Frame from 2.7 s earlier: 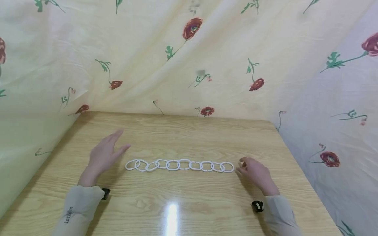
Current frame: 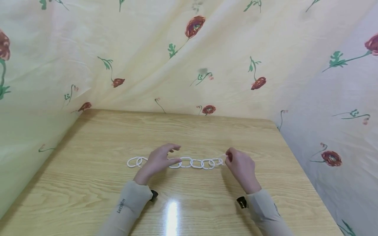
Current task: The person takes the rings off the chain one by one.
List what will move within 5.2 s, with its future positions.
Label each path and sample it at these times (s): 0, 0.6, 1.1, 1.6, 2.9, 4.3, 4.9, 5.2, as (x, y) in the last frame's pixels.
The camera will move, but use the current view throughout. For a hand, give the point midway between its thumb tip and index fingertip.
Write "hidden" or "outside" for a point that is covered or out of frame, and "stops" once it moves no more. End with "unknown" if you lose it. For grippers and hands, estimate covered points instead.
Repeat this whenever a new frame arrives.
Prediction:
white plastic ring chain: (182, 163) (184, 165) (165, 162) (167, 161) (166, 161) (176, 172) (172, 172) (172, 172)
white plastic ring: (223, 160) (219, 151) (217, 146) (211, 148) (206, 146) (204, 162) (196, 160) (191, 160)
white plastic ring: (216, 163) (215, 157) (212, 154) (209, 155) (202, 155) (191, 164) (184, 160) (182, 160)
left hand: (187, 154) (196, 154) (205, 155) (211, 153) (208, 162) (193, 163) (187, 161) (185, 160)
right hand: (235, 157) (230, 150) (227, 145) (222, 145) (217, 144) (214, 156) (205, 157) (201, 158)

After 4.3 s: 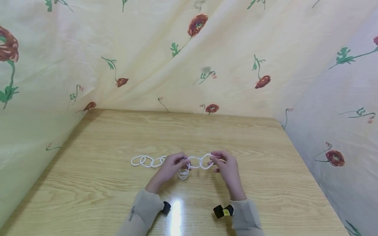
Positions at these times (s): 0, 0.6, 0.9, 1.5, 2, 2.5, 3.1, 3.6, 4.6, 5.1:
white plastic ring: (207, 161) (199, 159) (194, 159) (191, 163) (192, 164) (193, 164) (187, 157) stops
white plastic ring: (194, 163) (187, 159) (185, 159) (185, 159) (185, 160) (185, 161) (182, 158) stops
left hand: (196, 162) (190, 160) (188, 159) (188, 160) (188, 160) (188, 161) (184, 158) stops
right hand: (217, 155) (208, 156) (204, 157) (200, 161) (200, 162) (201, 160) (196, 154) (193, 152) stops

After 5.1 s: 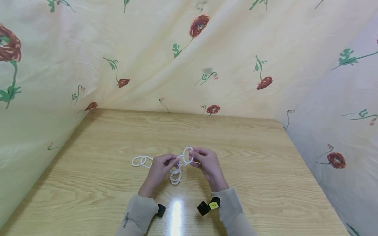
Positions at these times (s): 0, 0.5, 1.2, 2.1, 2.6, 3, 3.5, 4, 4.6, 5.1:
white plastic ring: (188, 155) (190, 155) (194, 149) (216, 140) (221, 141) (221, 142) (218, 144) (217, 146) stops
right hand: (196, 151) (197, 150) (203, 147) (225, 140) (230, 141) (230, 143) (227, 144) stops

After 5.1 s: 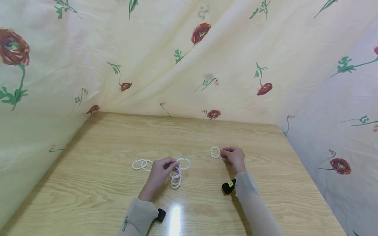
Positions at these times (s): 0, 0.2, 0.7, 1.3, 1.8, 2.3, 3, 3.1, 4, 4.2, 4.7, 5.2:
right hand: (228, 150) (227, 150) (213, 150) (205, 157) (200, 164) (196, 166) (195, 166) (196, 166) (198, 161) (198, 161) (199, 159) (201, 158)

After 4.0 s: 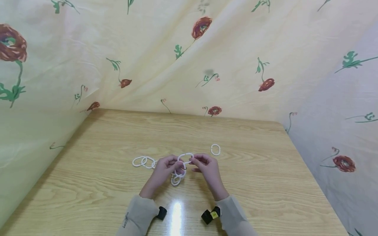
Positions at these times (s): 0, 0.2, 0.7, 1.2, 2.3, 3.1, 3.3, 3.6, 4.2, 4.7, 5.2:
left hand: (189, 164) (189, 164) (189, 163) (188, 163) (185, 160) (183, 158) stops

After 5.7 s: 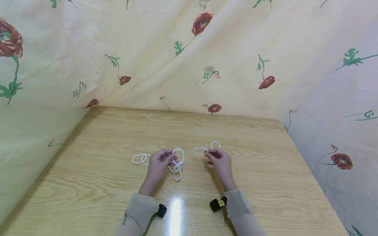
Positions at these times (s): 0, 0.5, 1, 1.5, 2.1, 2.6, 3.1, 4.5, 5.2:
white plastic ring: (201, 151) (212, 148) (213, 151) (214, 155) stops
left hand: (181, 155) (181, 155) (181, 155) (181, 155) (181, 155) (181, 155) (181, 154) (189, 159) (189, 166)
right hand: (212, 152) (224, 150) (226, 153) (226, 153) (227, 156) (228, 157) (221, 155) (194, 159) (193, 162)

